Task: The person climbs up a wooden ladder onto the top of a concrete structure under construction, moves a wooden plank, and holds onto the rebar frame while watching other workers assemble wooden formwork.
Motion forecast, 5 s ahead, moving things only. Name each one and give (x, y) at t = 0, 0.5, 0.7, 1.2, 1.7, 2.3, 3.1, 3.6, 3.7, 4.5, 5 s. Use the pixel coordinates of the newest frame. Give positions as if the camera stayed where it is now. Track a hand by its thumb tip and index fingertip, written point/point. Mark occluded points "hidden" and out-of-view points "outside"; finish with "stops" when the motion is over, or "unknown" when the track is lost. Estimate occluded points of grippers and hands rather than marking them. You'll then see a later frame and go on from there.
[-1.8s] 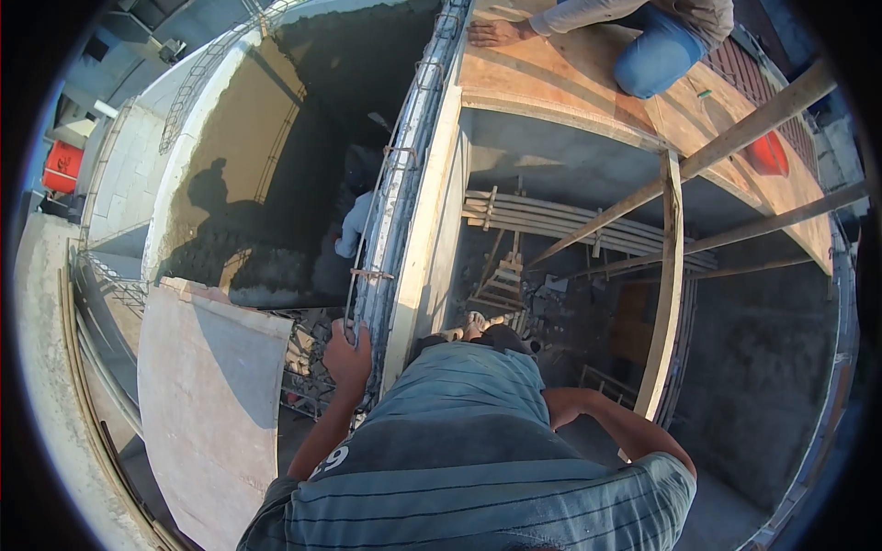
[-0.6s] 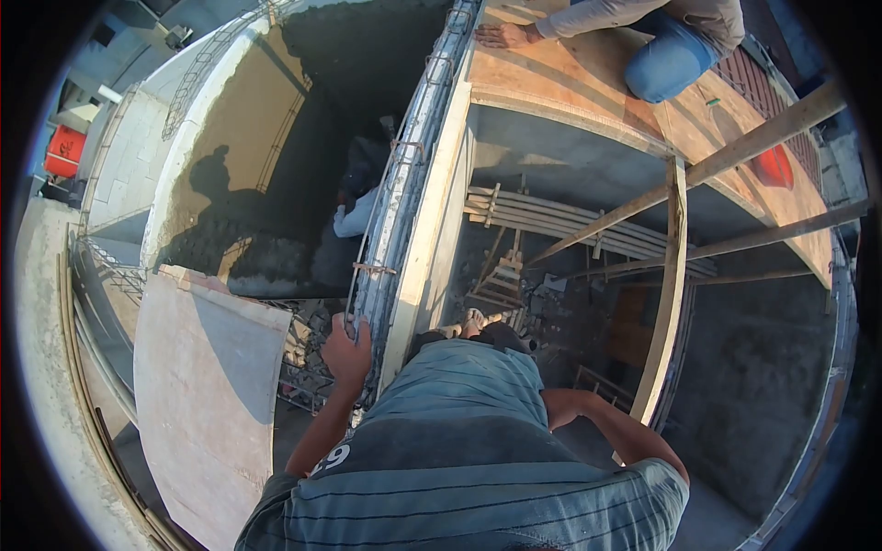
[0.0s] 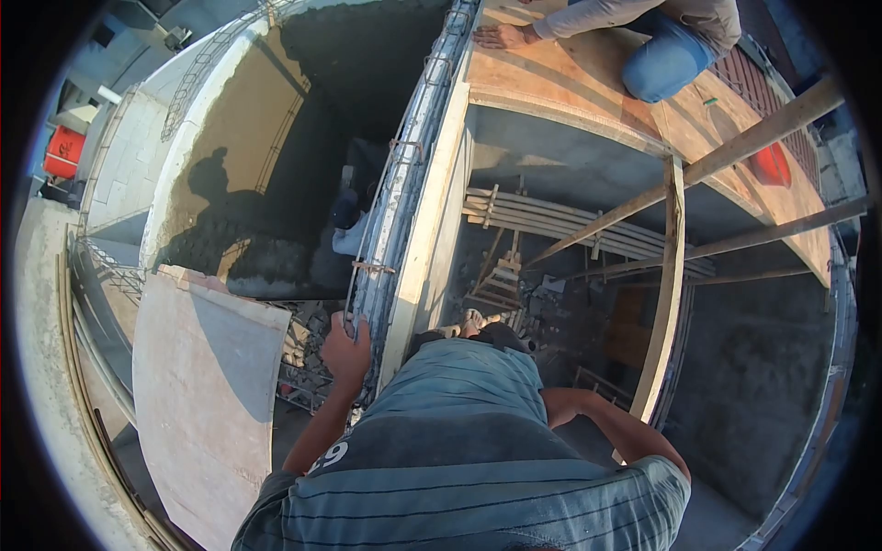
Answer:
right hand: (538, 432)/(528, 421) (539, 433)/(528, 421) (539, 434)/(527, 419) (540, 433)/(528, 421) (539, 433)/(530, 421) (535, 436)/(523, 424) (533, 429)/(516, 401) (550, 421)/(538, 394) (550, 422)/(537, 395) (540, 435)/(521, 410) (543, 435)/(525, 417)

